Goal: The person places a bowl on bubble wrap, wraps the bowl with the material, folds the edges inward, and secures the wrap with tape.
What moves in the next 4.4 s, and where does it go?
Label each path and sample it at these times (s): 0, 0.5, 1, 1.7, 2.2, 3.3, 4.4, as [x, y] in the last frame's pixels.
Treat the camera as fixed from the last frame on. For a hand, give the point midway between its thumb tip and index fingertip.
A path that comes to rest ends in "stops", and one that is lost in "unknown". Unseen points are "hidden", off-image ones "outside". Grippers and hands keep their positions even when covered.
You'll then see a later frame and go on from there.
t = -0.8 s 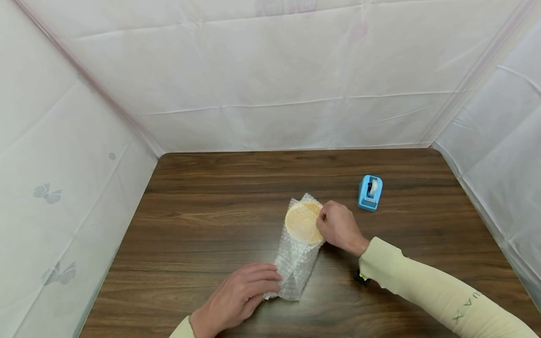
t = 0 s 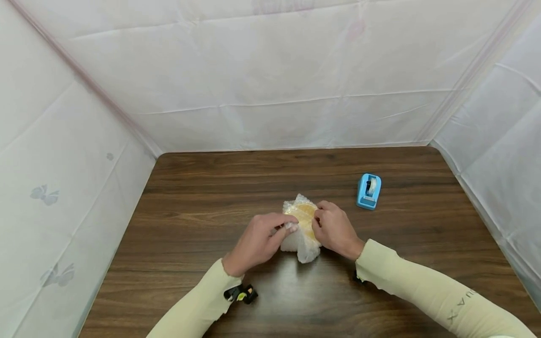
left hand: [290, 228] [300, 206] [297, 206] [295, 205] [293, 205] [288, 203] [294, 227]
right hand: [307, 222] [304, 222] [303, 223] [300, 229] [307, 234] stops

